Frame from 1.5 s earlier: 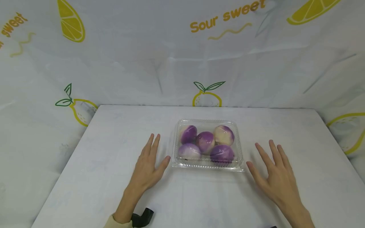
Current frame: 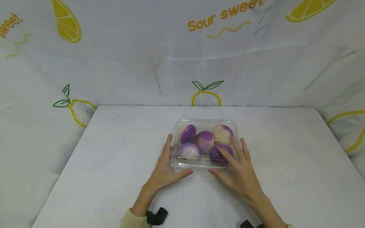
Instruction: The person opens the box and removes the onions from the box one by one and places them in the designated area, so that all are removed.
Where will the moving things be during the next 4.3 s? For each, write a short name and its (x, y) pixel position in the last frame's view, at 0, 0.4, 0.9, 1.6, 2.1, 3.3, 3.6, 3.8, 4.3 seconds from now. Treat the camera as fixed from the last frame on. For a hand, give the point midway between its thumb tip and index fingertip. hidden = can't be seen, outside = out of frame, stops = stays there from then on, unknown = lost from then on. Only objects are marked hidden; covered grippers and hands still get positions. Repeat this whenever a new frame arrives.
right hand: (219, 160) (220, 161) (219, 160) (220, 161) (219, 160) (219, 161) (219, 161) (221, 160) (226, 159)

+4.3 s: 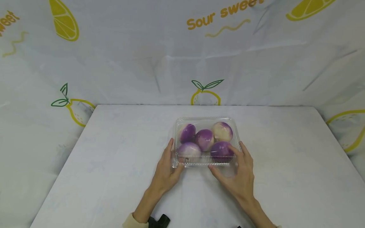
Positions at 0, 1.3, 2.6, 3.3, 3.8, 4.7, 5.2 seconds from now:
clear plastic clamshell box: (206, 142) (209, 144) (210, 145) (211, 144) (211, 142) (210, 132) (210, 130)
right hand: (226, 159) (237, 150) (238, 160) (247, 152) (252, 123) (253, 103) (243, 106)

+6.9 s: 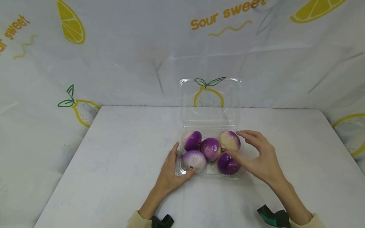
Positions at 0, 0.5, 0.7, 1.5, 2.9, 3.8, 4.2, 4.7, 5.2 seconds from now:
dark purple onion: (229, 163) (229, 163) (230, 163) (229, 162) (233, 156) (244, 149) (260, 143) (266, 144) (266, 146)
right hand: (238, 145) (233, 159) (232, 160) (228, 161) (232, 156) (245, 149) (261, 142) (268, 141) (268, 143)

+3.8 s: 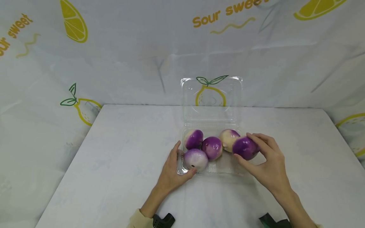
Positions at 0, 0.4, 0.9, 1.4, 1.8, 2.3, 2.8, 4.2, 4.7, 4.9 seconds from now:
dark purple onion: (246, 148) (262, 142) (268, 143) (269, 145) (268, 146) (269, 146) stops
right hand: (247, 148) (264, 141) (270, 140) (270, 142) (271, 143) (272, 143) (274, 144) (256, 140) (231, 145) (222, 148)

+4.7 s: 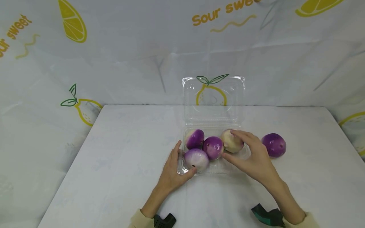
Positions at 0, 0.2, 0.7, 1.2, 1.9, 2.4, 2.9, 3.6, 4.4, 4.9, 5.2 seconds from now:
magenta-purple onion: (213, 148) (213, 148) (213, 148) (213, 148) (214, 146) (220, 142) (226, 139) (245, 137) (278, 137) (303, 136) (308, 138)
right hand: (232, 145) (223, 148) (219, 150) (218, 151) (218, 149) (224, 144) (231, 141) (250, 139) (283, 139) (308, 138) (314, 139)

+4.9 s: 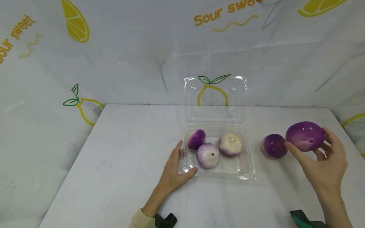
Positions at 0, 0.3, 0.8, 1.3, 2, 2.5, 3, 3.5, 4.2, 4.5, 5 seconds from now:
magenta-purple onion: (305, 136) (310, 139) (306, 143) (304, 147) (302, 148) (305, 148) stops
right hand: (310, 138) (316, 140) (313, 144) (314, 148) (313, 149) (317, 147) (310, 141) (290, 138) (252, 140) (245, 142) (237, 144)

